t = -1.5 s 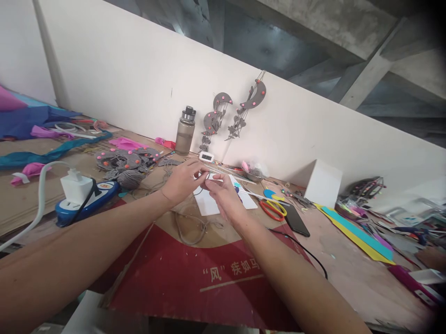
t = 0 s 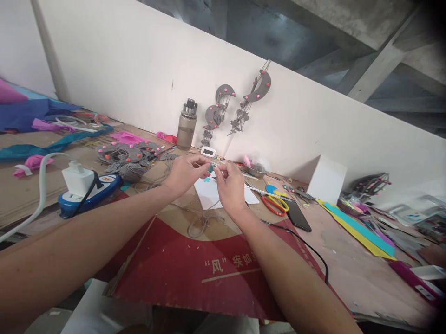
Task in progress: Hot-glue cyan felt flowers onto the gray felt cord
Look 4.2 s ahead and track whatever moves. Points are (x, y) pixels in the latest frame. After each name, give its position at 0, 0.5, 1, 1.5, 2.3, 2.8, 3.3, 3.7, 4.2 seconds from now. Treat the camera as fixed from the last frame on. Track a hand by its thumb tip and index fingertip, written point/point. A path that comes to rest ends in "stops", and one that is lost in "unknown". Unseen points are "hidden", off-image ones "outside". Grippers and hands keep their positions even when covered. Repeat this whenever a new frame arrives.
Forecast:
cyan felt flower: (211, 169) (211, 171) (210, 172) (210, 173) (211, 178) stops
left hand: (212, 165)/(212, 166) (212, 166)/(211, 169) (213, 166)/(211, 169) (212, 168)/(211, 170) (215, 175)/(213, 177) (211, 174)/(210, 179) (213, 177)/(213, 178) (205, 177)/(207, 180) (207, 177)/(208, 180)
right hand: (217, 168)/(216, 171) (215, 169)/(214, 174) (215, 168)/(215, 175) (215, 169)/(218, 171) (215, 175)/(215, 177) (213, 176)/(212, 179) stops

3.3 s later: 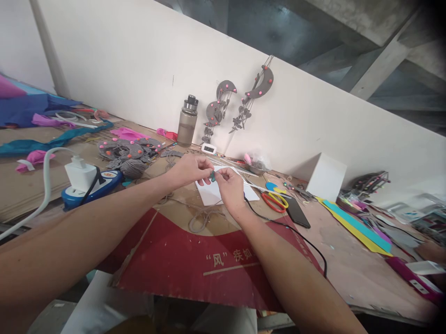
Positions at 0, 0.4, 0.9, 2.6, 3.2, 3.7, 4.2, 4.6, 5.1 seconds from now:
cyan felt flower: (213, 175) (212, 177) (212, 176) (213, 175) (211, 173) (213, 176) (215, 175) (213, 174) (211, 165)
left hand: (214, 173)/(214, 174) (207, 174)/(208, 176) (209, 173)/(210, 176) (211, 174)/(211, 177) (209, 172)/(210, 173) (212, 174)/(212, 177) (216, 171)/(214, 176) (215, 171)/(212, 173) (208, 162)/(207, 165)

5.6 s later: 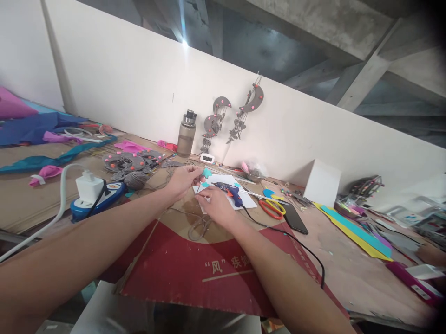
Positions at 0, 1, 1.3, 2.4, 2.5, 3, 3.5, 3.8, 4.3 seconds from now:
blue hot glue gun: (231, 191) (238, 174) (236, 167) (226, 175) stops
right hand: (201, 193)/(200, 199) (239, 186)/(242, 180) (231, 180)/(235, 174) (225, 188)/(224, 177) stops

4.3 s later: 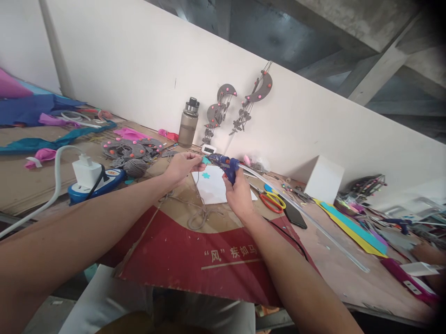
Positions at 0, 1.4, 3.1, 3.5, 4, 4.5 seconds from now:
blue hot glue gun: (228, 165) (227, 167) hidden (232, 178) (241, 193) (241, 193)
left hand: (204, 158)/(202, 160) (203, 158)/(202, 160) (204, 159)/(202, 160) (207, 160)/(205, 162) (207, 164)/(211, 164) (213, 164)/(212, 166)

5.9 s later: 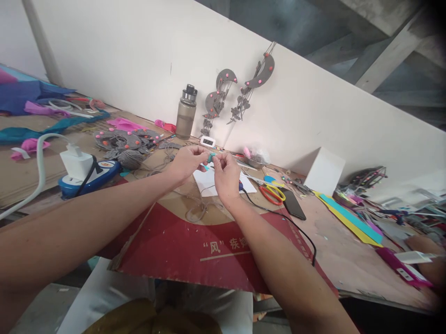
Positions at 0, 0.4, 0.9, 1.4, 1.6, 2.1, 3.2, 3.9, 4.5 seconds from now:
left hand: (212, 154)/(210, 159) (213, 155)/(209, 160) (216, 157)/(213, 161) (214, 158)/(213, 161) (215, 159)/(214, 161) (214, 160)/(214, 161) (213, 163)/(211, 166) stops

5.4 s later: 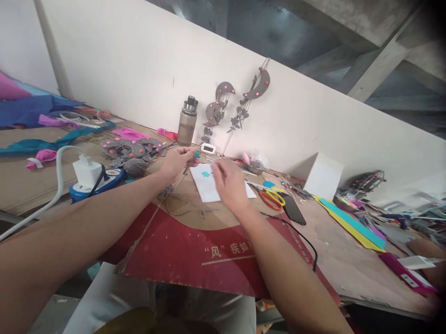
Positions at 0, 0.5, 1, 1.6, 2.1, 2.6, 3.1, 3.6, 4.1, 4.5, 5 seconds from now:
blue hot glue gun: hidden (228, 178) (227, 170) (226, 156) (223, 157) stops
right hand: (213, 170)/(211, 172) (233, 187)/(235, 187) unknown

